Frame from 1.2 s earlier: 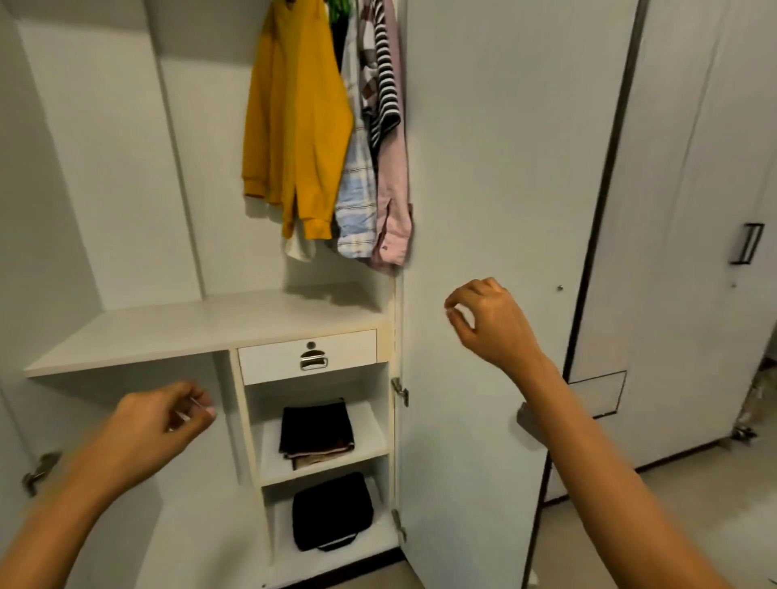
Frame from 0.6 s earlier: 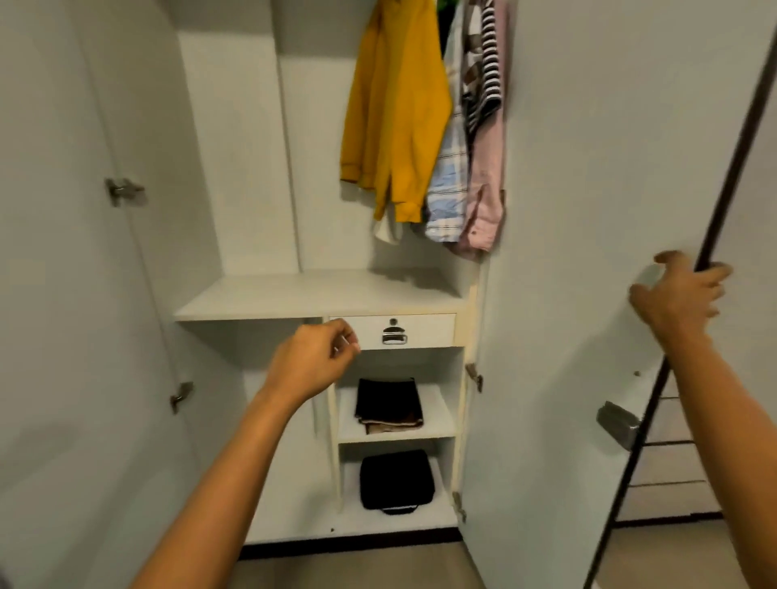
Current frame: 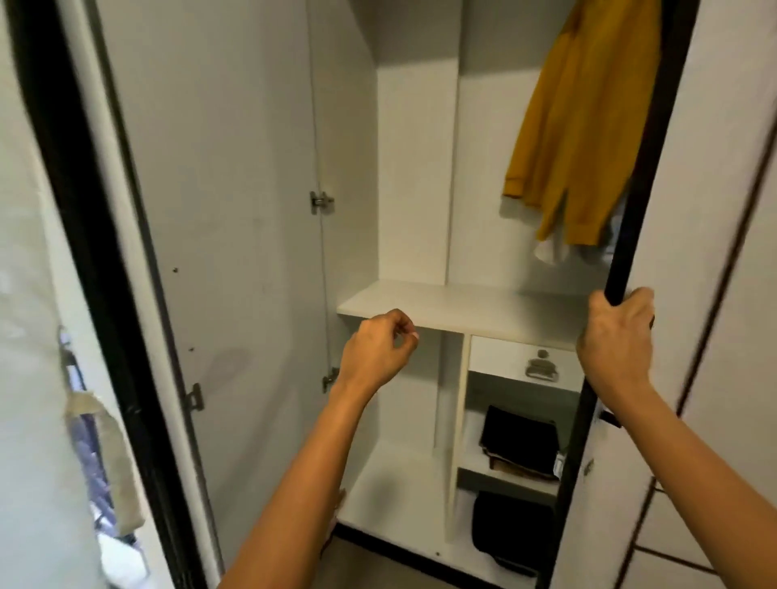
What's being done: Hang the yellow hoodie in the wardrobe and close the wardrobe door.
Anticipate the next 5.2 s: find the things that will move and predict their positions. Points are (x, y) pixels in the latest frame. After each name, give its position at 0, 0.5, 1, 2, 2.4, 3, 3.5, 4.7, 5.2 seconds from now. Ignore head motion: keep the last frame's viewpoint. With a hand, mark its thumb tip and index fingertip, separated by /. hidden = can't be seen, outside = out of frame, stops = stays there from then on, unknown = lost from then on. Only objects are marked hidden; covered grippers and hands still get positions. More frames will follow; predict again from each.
wardrobe door with keyhole: (686, 285) hidden hidden (587, 218) (584, 228) (587, 217) (582, 213) hidden hidden
plain wood-grain wardrobe door: (231, 267) (231, 267) (235, 225) (379, 206) (388, 207) (398, 206) (403, 200) hidden hidden
left hand: (413, 333)/(413, 333) (249, 280)/(190, 255) (203, 281)/(144, 283) (443, 281)/(418, 258) (457, 263)/(441, 244) (458, 259)/(462, 240) (460, 264)/(457, 236) (175, 496)/(161, 497) outside

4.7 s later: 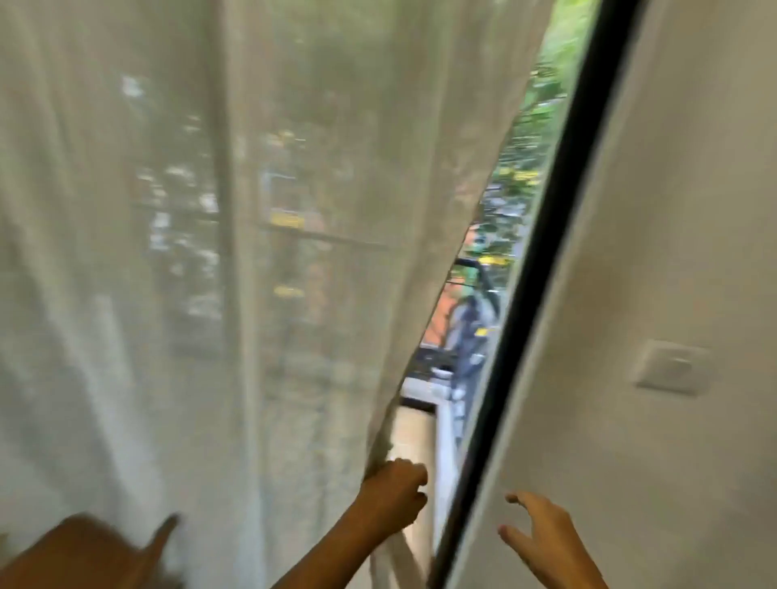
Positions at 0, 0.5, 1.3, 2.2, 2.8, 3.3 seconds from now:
brown leather chair: (79, 559) (79, 559) outside outside (85, 588) (103, 544)
left hand: (423, 489)/(421, 476) (167, 515)/(167, 522) outside (197, 565)/(177, 576) (221, 532)/(187, 494) (222, 484)/(187, 449)
right hand: (490, 516)/(498, 485) (131, 533)/(130, 502) outside/(105, 578) (139, 507)/(154, 457) (192, 487)/(197, 469) (190, 444)/(193, 428)

